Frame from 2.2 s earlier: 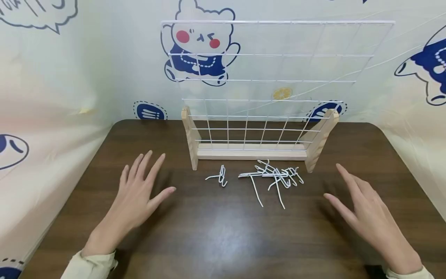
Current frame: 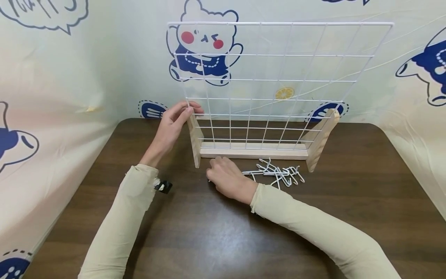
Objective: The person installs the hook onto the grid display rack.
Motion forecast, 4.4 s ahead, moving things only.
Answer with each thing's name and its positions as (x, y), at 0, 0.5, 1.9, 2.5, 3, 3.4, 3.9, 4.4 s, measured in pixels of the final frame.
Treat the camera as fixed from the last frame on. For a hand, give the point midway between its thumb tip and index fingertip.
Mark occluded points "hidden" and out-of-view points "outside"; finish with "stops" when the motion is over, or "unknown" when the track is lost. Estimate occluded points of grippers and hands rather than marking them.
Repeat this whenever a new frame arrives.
white wire hook: (222, 173) (221, 172) (253, 164) (271, 164) (282, 155) (287, 145) (310, 129) (329, 114)
right hand: (210, 176) (217, 167) (247, 157) (268, 158) (280, 150) (288, 146) (314, 129) (332, 117)

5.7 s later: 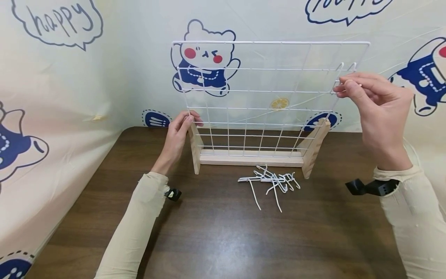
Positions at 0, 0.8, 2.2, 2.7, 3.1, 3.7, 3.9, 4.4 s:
white wire hook: (251, 183) (251, 183) (251, 183) (251, 183) (251, 183) (251, 183) (249, 182) (242, 187)
right hand: (340, 80) (335, 101) (289, 156) (271, 170) (258, 182) (246, 194) (244, 196) (247, 198)

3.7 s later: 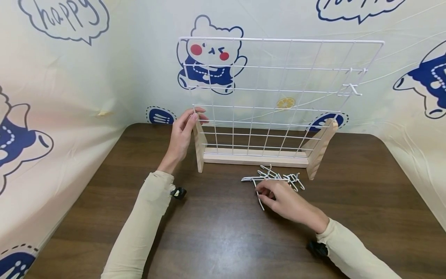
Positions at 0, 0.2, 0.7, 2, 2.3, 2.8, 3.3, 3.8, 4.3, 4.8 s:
white wire hook: (254, 182) (254, 182) (246, 187) (250, 194) (248, 195) (249, 196) (249, 194) (251, 192) (255, 186) (259, 176)
right hand: (250, 194) (248, 196) (251, 198) (245, 190) (241, 191) (240, 194) (239, 192) (241, 187) (246, 181) (250, 173)

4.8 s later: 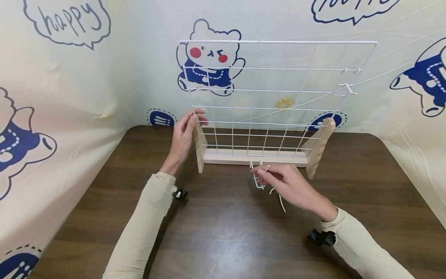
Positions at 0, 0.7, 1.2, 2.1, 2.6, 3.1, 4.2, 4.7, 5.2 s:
white wire hook: (258, 175) (264, 157) (267, 146) (271, 123) (272, 113) (271, 93) (270, 87) stops
right hand: (250, 172) (257, 158) (260, 148) (261, 128) (262, 117) (259, 98) (254, 91) (258, 108) (265, 130)

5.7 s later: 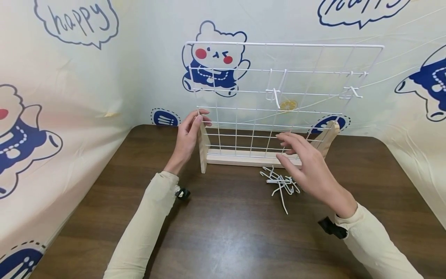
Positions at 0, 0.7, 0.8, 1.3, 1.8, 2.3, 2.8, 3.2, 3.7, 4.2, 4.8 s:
white wire hook: (279, 185) (279, 185) (279, 185) (279, 185) (279, 185) (278, 189) (265, 188) (267, 196) (265, 203) stops
right hand: (273, 146) (277, 163) (279, 165) (280, 178) (272, 192) (266, 198) (262, 196) (262, 188) (259, 199) (255, 202) (253, 202)

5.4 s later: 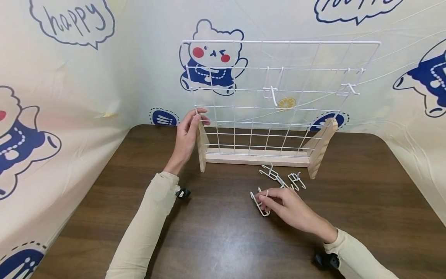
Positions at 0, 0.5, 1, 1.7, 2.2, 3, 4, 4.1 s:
white wire hook: (261, 202) (259, 194) (249, 182) (233, 156) (219, 130) (202, 100) (199, 78) (199, 80)
right hand: (252, 200) (251, 193) (243, 182) (224, 160) (208, 137) (190, 107) (181, 85) (181, 87)

